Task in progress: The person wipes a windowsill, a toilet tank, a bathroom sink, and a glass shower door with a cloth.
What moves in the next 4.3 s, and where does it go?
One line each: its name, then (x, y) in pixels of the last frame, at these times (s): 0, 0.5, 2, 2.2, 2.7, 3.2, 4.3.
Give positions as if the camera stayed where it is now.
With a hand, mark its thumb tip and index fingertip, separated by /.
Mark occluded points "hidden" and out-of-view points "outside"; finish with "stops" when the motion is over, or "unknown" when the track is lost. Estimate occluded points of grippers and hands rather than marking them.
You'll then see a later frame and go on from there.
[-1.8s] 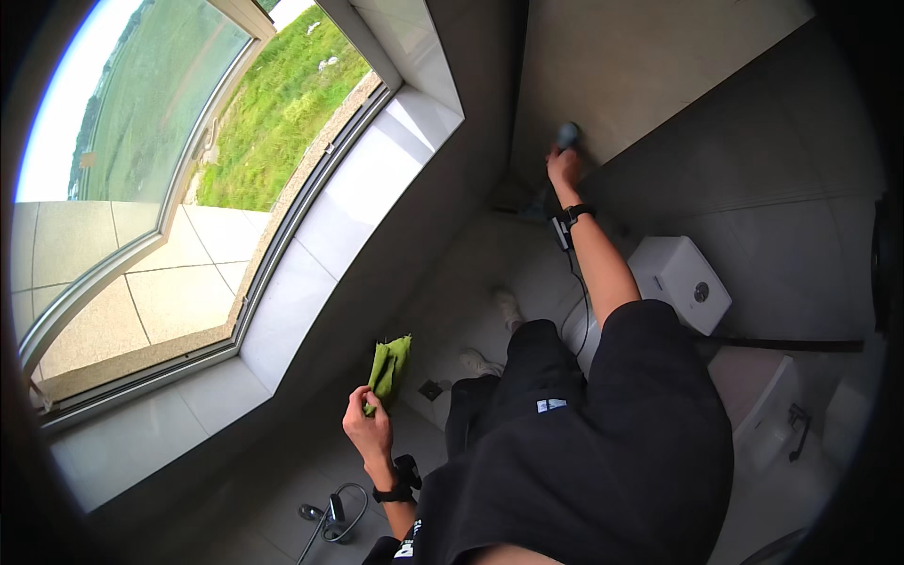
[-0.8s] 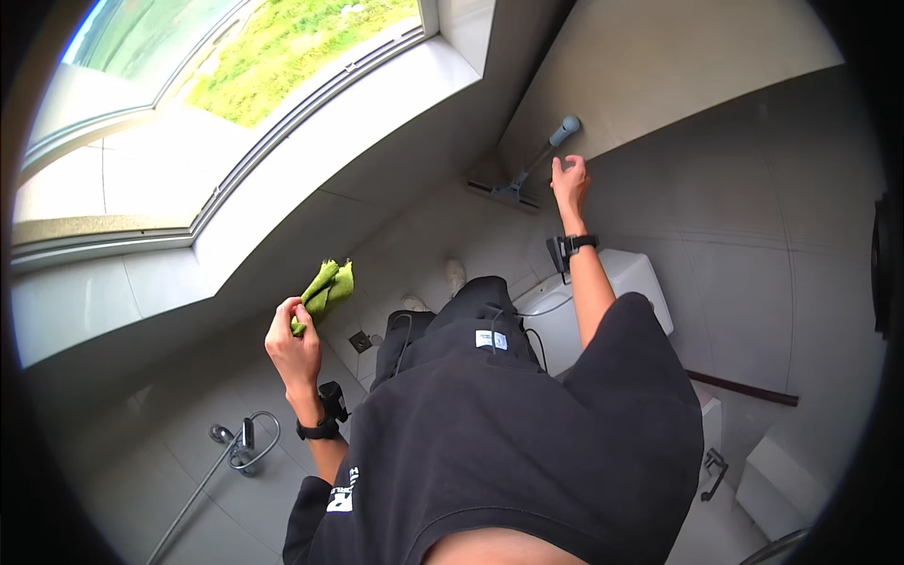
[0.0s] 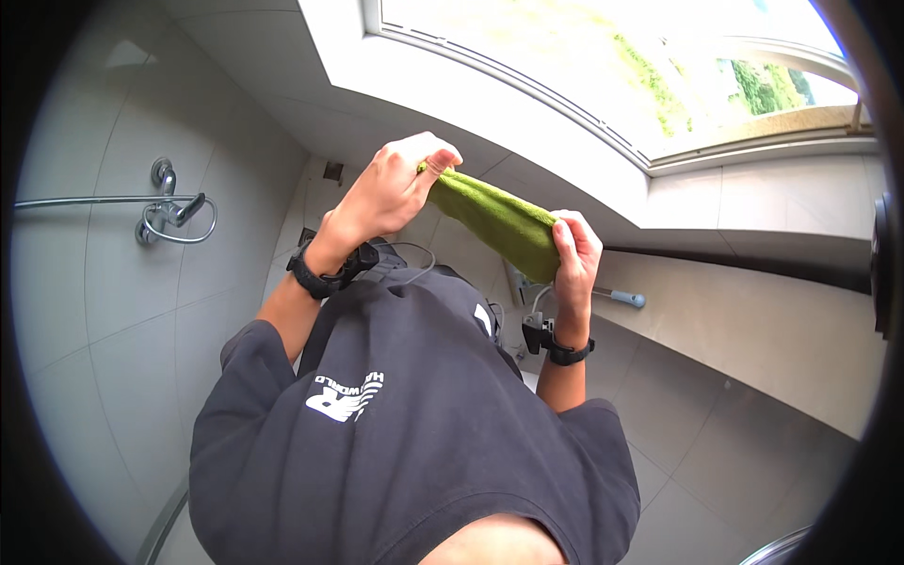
green cloth: (497, 220) (463, 192) (426, 203) (416, 188) (433, 121) (423, 102) (408, 94)
left hand: (453, 149)/(448, 161) (385, 152)/(391, 145) (341, 150)/(340, 147) (334, 142)/(332, 142) (365, 81)/(367, 78) (386, 77)/(378, 59) (396, 95)/(385, 69)
right hand: (555, 221)/(547, 219) (545, 200)/(543, 191) (503, 252)/(510, 250) (497, 241)/(497, 234) (501, 144)/(500, 144) (464, 113)/(483, 101) (408, 96)/(420, 76)

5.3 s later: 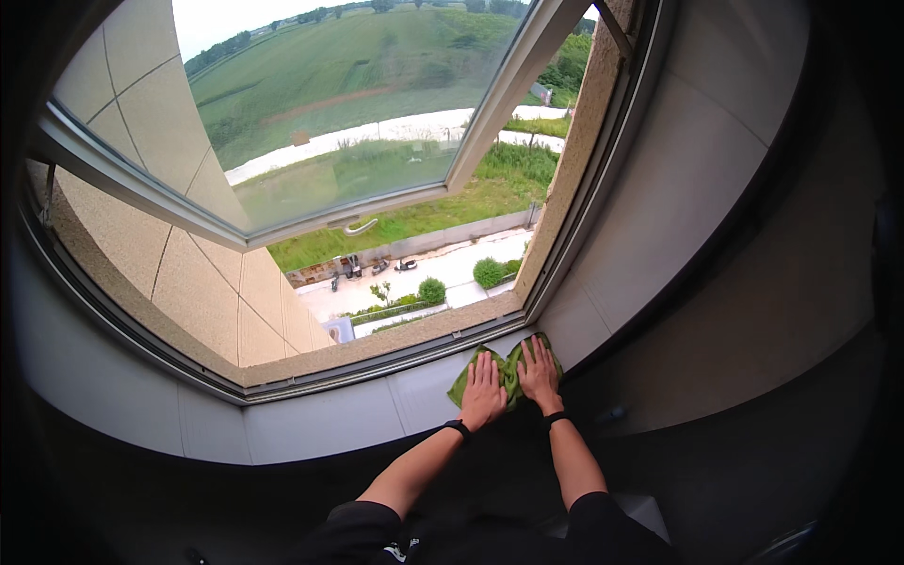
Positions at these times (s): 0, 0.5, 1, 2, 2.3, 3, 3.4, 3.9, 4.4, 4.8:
green cloth: (508, 374) (512, 363) (450, 394) (298, 430) (304, 429) (407, 408) (482, 386) (515, 366) (487, 377) (390, 404)
left hand: (504, 387)/(493, 361) (507, 374)/(502, 347) (442, 400)/(431, 377) (286, 428)/(265, 412) (299, 432)/(279, 413) (396, 418)/(380, 393) (471, 396)/(457, 371) (510, 372)/(505, 347) (472, 382)/(464, 357) (368, 403)/(352, 382)
right hand: (518, 363)/(524, 341) (519, 355)/(519, 335) (458, 388)/(461, 364) (298, 427)/(284, 410) (309, 439)/(298, 420) (417, 395)/(415, 375) (502, 369)/(500, 352) (524, 355)/(519, 342) (506, 370)/(507, 350) (411, 404)/(408, 378)

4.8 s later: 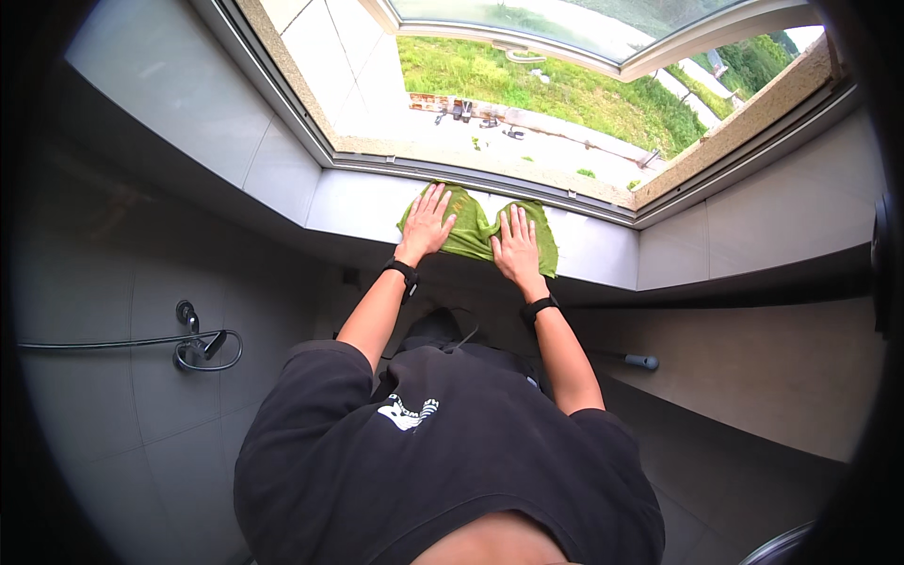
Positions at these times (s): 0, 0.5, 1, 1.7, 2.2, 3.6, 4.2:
green cloth: (473, 229) (375, 212) (358, 210) (474, 235) (551, 256) (585, 255) (513, 239)
left hand: (453, 217)/(447, 191) (345, 208)/(337, 185) (348, 209)/(339, 187) (459, 248)/(463, 217) (525, 259)/(528, 229) (577, 260)/(578, 233) (506, 242)/(496, 211)
right hand: (492, 239)/(504, 213) (393, 223)/(403, 194) (360, 217)/(363, 190) (491, 227)/(500, 210) (582, 258)/(595, 245) (593, 260)/(611, 241) (517, 264)/(524, 237)

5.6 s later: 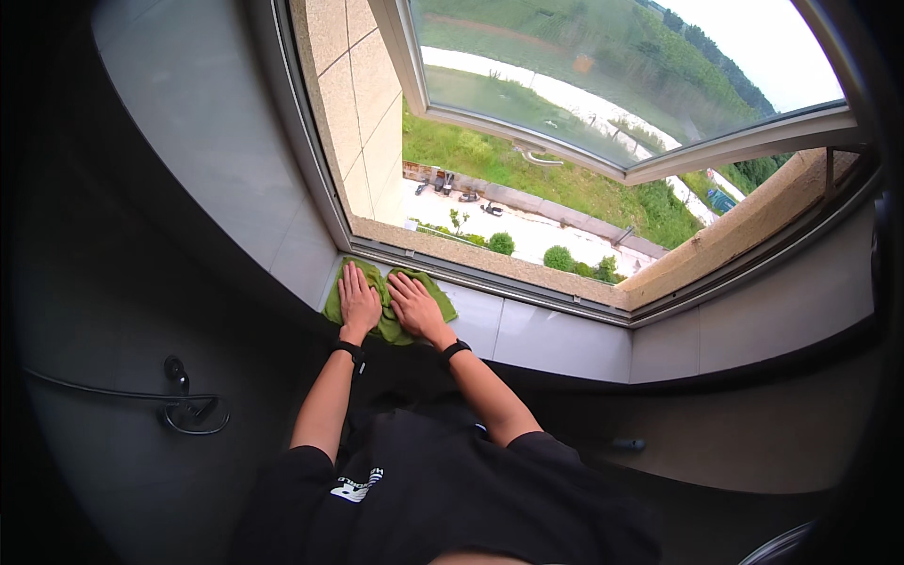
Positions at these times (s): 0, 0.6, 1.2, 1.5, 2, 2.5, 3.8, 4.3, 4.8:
green cloth: (387, 305) (478, 334) (591, 359) (563, 342) (395, 322) (364, 297) (558, 356) (523, 347) (375, 313)
left hand: (373, 290)/(356, 267) (465, 322)/(457, 294) (585, 359)/(588, 337) (555, 336)/(557, 316) (376, 303)/(364, 279) (348, 280)/(350, 261) (542, 365)/(555, 343) (505, 336)/(506, 313) (348, 299)/(346, 276)
right hand: (391, 303)/(388, 284) (489, 327)/(489, 310) (601, 357)/(609, 343) (573, 346)/(582, 328) (404, 337)/(406, 311) (363, 308)/(359, 286) (564, 363)/(575, 345) (540, 363)/(554, 340) (385, 326)/(390, 297)

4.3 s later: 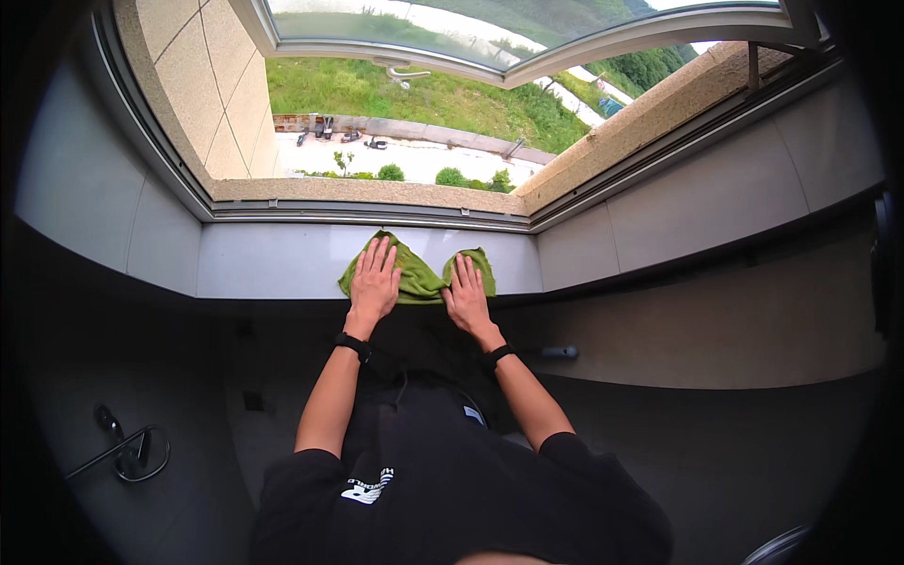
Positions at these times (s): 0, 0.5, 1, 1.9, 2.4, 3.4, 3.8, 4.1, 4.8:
green cloth: (420, 278) (257, 283) (310, 274) (475, 277) (483, 290) (574, 302) (658, 223) (676, 204) (668, 202)
left hand: (397, 271)/(392, 247) (228, 276)/(220, 252) (297, 269)/(291, 238) (450, 285)/(460, 267) (433, 296)/(436, 283) (534, 247)/(519, 243) (654, 175)/(657, 144) (688, 180)/(683, 134) (666, 187)/(662, 147)
right hand: (442, 291)/(452, 264) (270, 294)/(267, 261) (317, 274)/(313, 248) (494, 275)/(503, 258) (518, 295)/(518, 285) (621, 301)/(632, 297) (670, 246)/(696, 245) (687, 217)/(706, 213) (677, 221)/(695, 218)

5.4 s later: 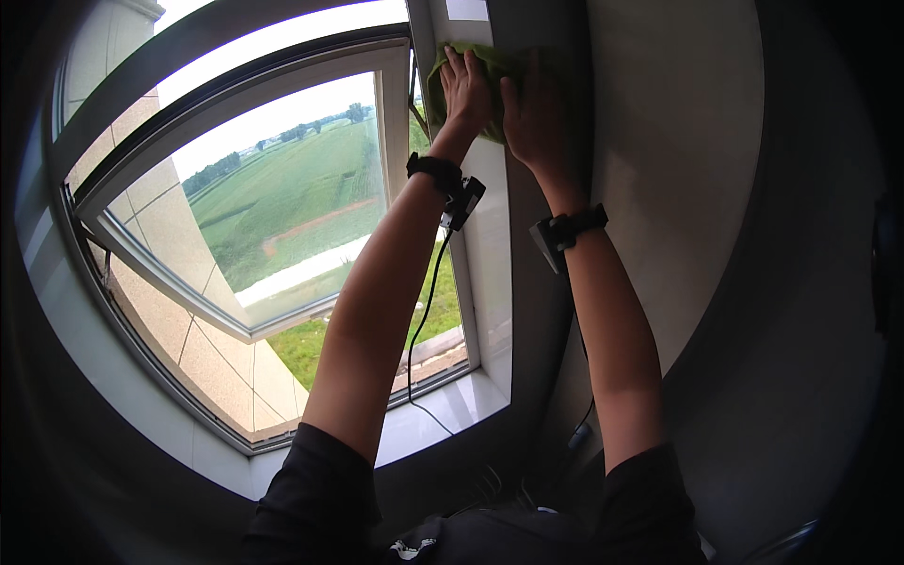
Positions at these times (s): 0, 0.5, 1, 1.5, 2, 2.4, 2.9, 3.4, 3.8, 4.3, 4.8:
green cloth: (494, 88) (522, 177) (541, 257) (532, 362) (503, 397) (506, 329) (528, 328) (528, 383) (527, 369) (533, 342) (535, 391)
left hand: (475, 64)/(447, 47) (496, 148)/(469, 126) (521, 265)/(497, 243) (538, 394)/(527, 365) (456, 446)/(459, 421) (479, 342)/(454, 323) (513, 320)/(489, 301) (517, 378)/(499, 365) (521, 372)/(504, 354) (524, 339)/(500, 324) (535, 402)/(529, 397)
right hand: (493, 86)/(528, 54) (517, 165)/(544, 133) (521, 267)/(549, 236) (533, 383)/(551, 363) (555, 371)/(569, 353) (542, 308)/(577, 285) (550, 327)/(565, 302) (541, 393)/(558, 379) (543, 379)/(563, 366) (548, 346)/(577, 323) (543, 395)/(538, 387)

